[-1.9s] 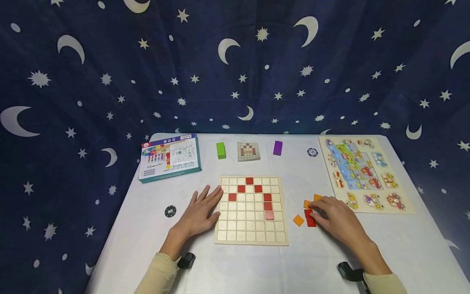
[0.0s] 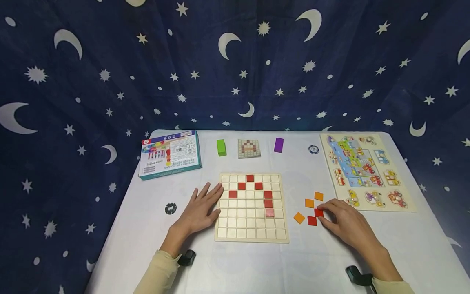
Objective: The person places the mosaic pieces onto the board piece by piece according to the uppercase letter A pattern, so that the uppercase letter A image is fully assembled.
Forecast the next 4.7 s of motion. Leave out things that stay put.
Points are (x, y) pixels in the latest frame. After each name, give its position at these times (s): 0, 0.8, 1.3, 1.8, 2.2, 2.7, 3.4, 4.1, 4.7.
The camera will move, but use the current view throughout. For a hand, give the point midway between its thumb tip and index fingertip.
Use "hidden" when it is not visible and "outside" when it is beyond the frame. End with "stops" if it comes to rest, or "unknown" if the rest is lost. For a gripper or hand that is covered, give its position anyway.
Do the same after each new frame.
red square mosaic tile: (319, 212) (316, 209) (271, 203) (238, 203) (232, 203) stops
right hand: (323, 216) (319, 211) (274, 206) (239, 204) (233, 204) (235, 205) (253, 204) (301, 213) (314, 224)

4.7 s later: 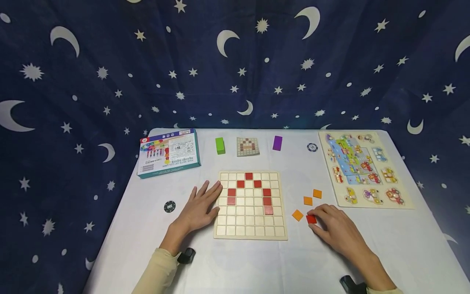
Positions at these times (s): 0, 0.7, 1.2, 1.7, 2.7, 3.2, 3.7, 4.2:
red square mosaic tile: (311, 219) (307, 213) (279, 197) (239, 203) (231, 209) stops
right hand: (313, 222) (309, 215) (279, 200) (240, 205) (234, 211) (263, 207) (292, 213) (301, 216)

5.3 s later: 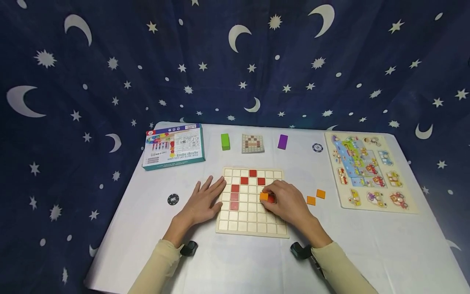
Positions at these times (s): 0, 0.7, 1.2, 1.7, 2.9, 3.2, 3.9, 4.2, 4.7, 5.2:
orange square mosaic tile: (264, 197) (244, 197) stops
orange square mosaic tile: (311, 200) (311, 200) (311, 200) hidden (309, 200) (301, 199) (260, 195) (254, 196) stops
right hand: (266, 199) (245, 199) (257, 197) (288, 198) (309, 202) (300, 201) (258, 197) (251, 199) stops

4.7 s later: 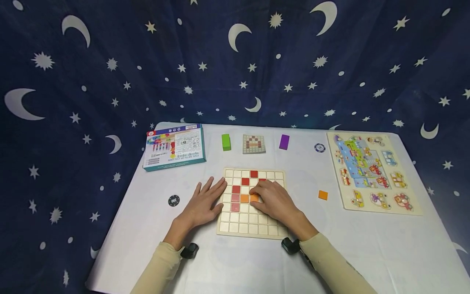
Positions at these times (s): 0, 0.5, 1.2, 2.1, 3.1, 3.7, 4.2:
orange square mosaic tile: (323, 194) (323, 194) hidden (320, 196) (267, 195) (263, 198) (263, 199)
right hand: (252, 201) (254, 200) (311, 193) (321, 198) (267, 197) (262, 200) (264, 201)

